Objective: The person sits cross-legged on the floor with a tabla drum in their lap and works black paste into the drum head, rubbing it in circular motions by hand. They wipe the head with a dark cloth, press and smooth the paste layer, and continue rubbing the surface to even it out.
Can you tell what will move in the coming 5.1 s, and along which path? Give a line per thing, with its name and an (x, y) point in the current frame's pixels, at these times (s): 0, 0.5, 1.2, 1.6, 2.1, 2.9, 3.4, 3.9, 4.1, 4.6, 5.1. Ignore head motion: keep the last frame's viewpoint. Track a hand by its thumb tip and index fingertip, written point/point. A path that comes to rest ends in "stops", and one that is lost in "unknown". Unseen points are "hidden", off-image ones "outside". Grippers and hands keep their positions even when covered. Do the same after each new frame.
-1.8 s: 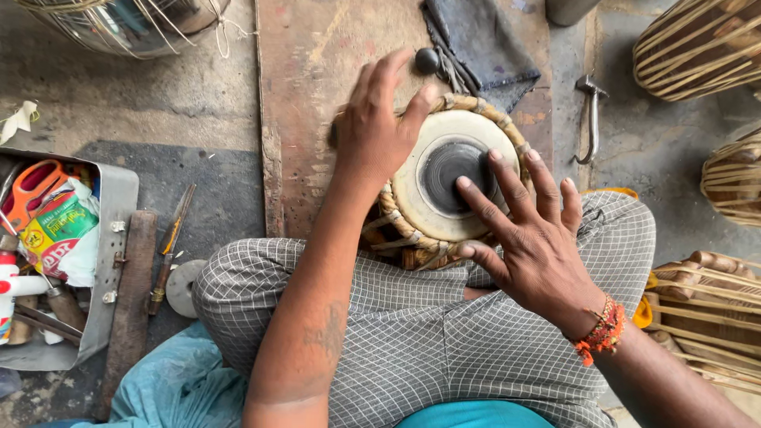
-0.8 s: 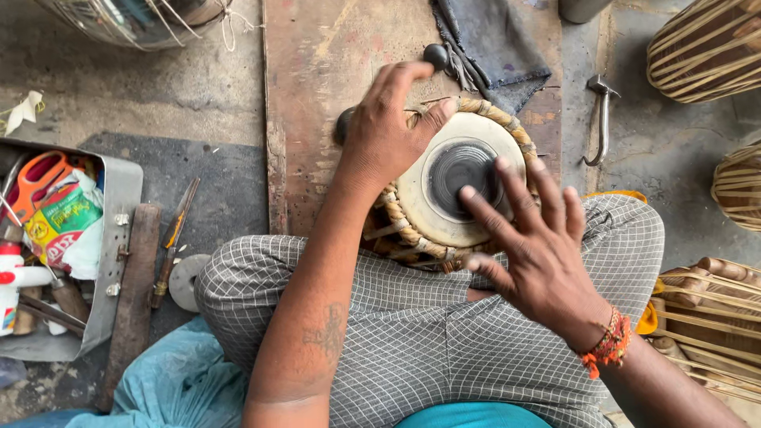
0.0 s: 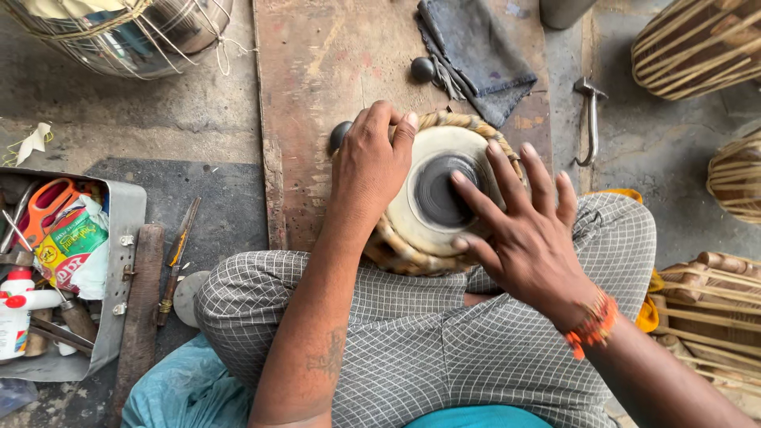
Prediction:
thin curved metal strip: hidden hidden (523, 159) (523, 159) (523, 159) (523, 159) (493, 124) (476, 102) (505, 55) (569, 82) (577, 86)
left hand: (417, 118)/(398, 116) (429, 126)/(428, 109) (429, 124)/(422, 97) (424, 124)/(422, 108) (424, 120)/(416, 112) (425, 121)/(407, 87) (416, 125)/(416, 110) (402, 127)/(398, 108) (440, 121)/(441, 94) (556, 101)/(555, 93) (540, 99)/(531, 96)
right hand: (448, 250)/(450, 187) (449, 251)/(450, 189) (444, 260)/(442, 194) (445, 256)/(445, 190) (439, 251)/(444, 185) (441, 258)/(444, 195) (465, 189)/(478, 135) (491, 135)/(492, 118) (489, 118)/(517, 81) (579, 100)/(576, 64) (585, 94)/(573, 89)

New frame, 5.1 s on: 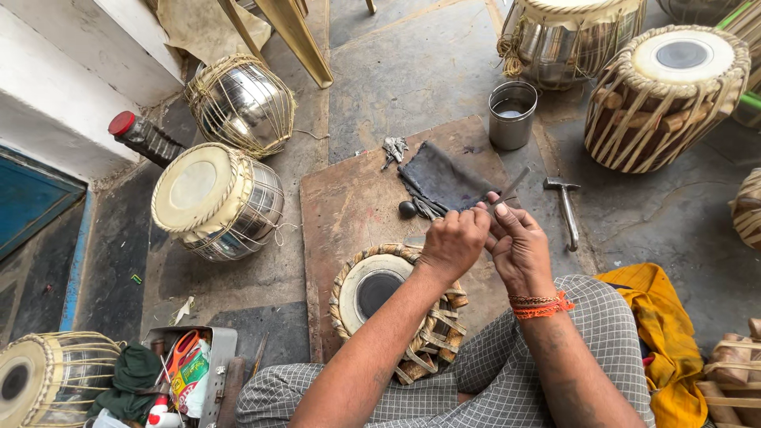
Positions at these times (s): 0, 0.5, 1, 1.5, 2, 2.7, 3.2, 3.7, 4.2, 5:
small wooden tabla with black center: (388, 303) (388, 303) (388, 303) (388, 303) (388, 303) (409, 302) (402, 304) (406, 295) (399, 297) (388, 300)
thin curved metal strip: (490, 203) (482, 212) (483, 211) (471, 170) (390, 252) (414, 274) (424, 292) (412, 278) (418, 284) (421, 218)
left hand: (480, 215)/(474, 215) (480, 220)/(478, 207) (484, 219)/(481, 214) (469, 192)/(458, 192) (383, 267)/(378, 267) (366, 318)/(366, 299) (367, 331)/(338, 301) (350, 271)/(355, 254) (364, 336)/(370, 298) (391, 286)/(392, 272)
right hand: (511, 204)/(503, 201) (522, 204)/(505, 197) (518, 205)/(519, 199) (485, 192)/(485, 188) (464, 224)/(470, 175) (455, 298)/(448, 280) (476, 340)/(466, 315) (464, 300)/(454, 285) (455, 309)/(439, 290) (437, 235)/(456, 186)

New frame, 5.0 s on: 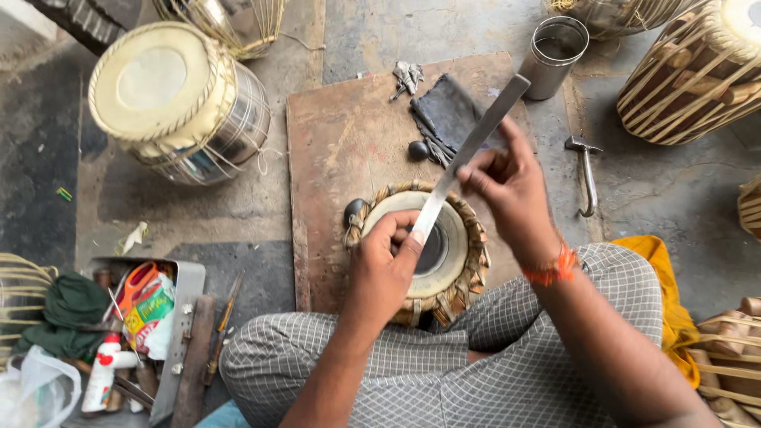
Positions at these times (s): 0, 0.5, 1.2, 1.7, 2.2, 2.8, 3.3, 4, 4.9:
thin curved metal strip: (461, 159) (412, 124) (388, 142) stops
left hand: (418, 234)/(419, 218) (373, 155)/(374, 147) (366, 175)/(362, 155) (377, 203)/(383, 181) (386, 198)/(385, 179) (415, 188)/(420, 173) (421, 193)/(425, 178) (415, 190)/(416, 176) (425, 194)/(426, 167)
right hand: (471, 182)/(499, 127) (524, 103)/(520, 86) (572, 79)/(562, 65) (642, 291)/(655, 272) (615, 336)/(624, 310) (477, 315)/(466, 254) (429, 301)/(425, 242) (436, 300)/(428, 247) (448, 288)/(439, 236)

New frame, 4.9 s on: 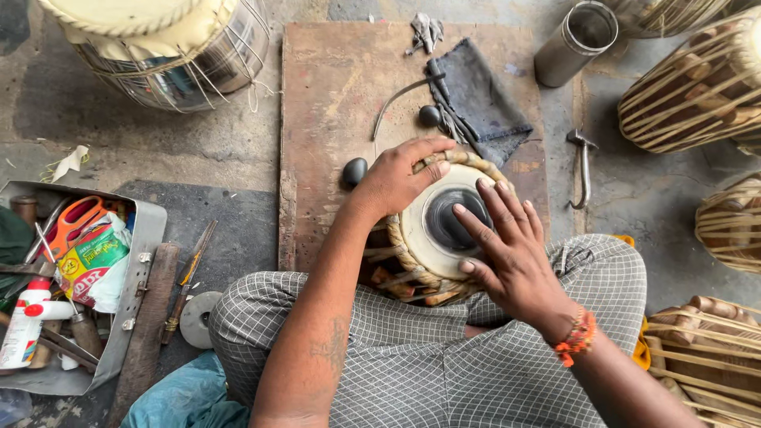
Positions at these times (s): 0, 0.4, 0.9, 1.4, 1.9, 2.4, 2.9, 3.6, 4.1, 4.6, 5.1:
small wooden tabla with black center: (449, 222) (447, 230) (447, 225) (443, 216) (445, 218) (444, 220) (438, 217) (446, 221) (430, 211) (425, 201) (420, 211)
left hand: (449, 162)/(451, 133) (443, 168)/(448, 147) (436, 164)/(442, 144) (425, 154)/(415, 146) (436, 161)/(435, 138) (428, 155)/(425, 147) (411, 153)/(381, 137) (428, 159)/(431, 142) (411, 154)/(414, 138) (379, 178)/(373, 153) (382, 180)/(377, 161)
right hand: (464, 262)/(461, 208) (461, 280)/(452, 225) (457, 275)/(458, 218) (457, 255)/(462, 205) (457, 268)/(449, 216) (453, 264)/(447, 216) (467, 237)/(471, 189) (447, 276)/(447, 218) (442, 260)/(443, 206) (417, 281)/(426, 211) (477, 238)/(485, 179)

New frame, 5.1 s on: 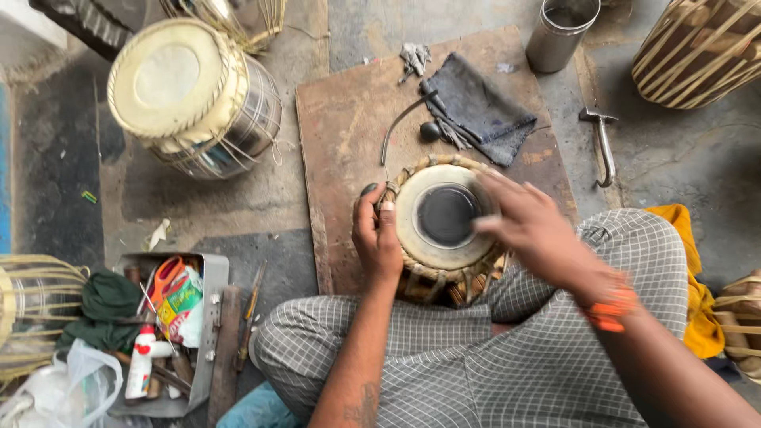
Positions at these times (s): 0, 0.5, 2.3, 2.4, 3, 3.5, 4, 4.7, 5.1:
small wooden tabla with black center: (445, 221) (489, 185) (442, 266) (442, 257) (426, 221) (436, 217) (469, 248) (463, 242) (436, 222)
left hand: (388, 201)/(383, 185) (460, 140)/(452, 127) (356, 227)/(366, 225) (360, 220)/(364, 215) (478, 224)/(456, 186) (422, 197)/(401, 153) (441, 196)/(449, 179) (430, 194)/(433, 176) (525, 248)/(523, 197)
right hand: (477, 237)/(479, 179) (527, 226)/(543, 154) (606, 113)/(631, 120) (628, 120)/(650, 130) (666, 206)/(674, 211) (637, 244)/(646, 252) (633, 270)/(643, 278) (621, 280)/(633, 284) (631, 293)/(643, 296)

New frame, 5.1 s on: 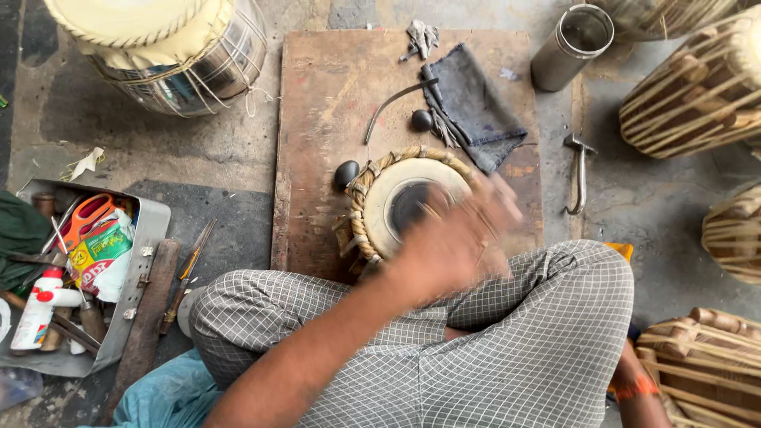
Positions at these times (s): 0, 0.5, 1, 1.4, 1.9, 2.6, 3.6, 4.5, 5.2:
small wooden tabla with black center: (414, 214) (416, 219) (417, 220) (417, 220) (417, 220) (413, 219) (417, 202) (426, 230) (428, 228)
black oval polishing stone: (346, 174) (346, 174) (351, 173) (311, 131) hidden hidden (504, 215) hidden hidden
left hand: (500, 258)/(508, 208) (485, 197)/(494, 134) (364, 174)/(370, 150) (331, 117)/(325, 117) (550, 346)/(560, 299) (451, 200)/(432, 132) (474, 302)/(447, 242) (391, 187)/(391, 167) (391, 188)/(395, 165)
right hand: (571, 315)/(580, 319) (538, 290)/(546, 287) (514, 276)/(524, 268) (538, 276)/(549, 268) (543, 303)/(559, 288) (537, 299)/(549, 301) (502, 171)/(500, 166) (421, 207)/(417, 187) (409, 263)/(400, 242)

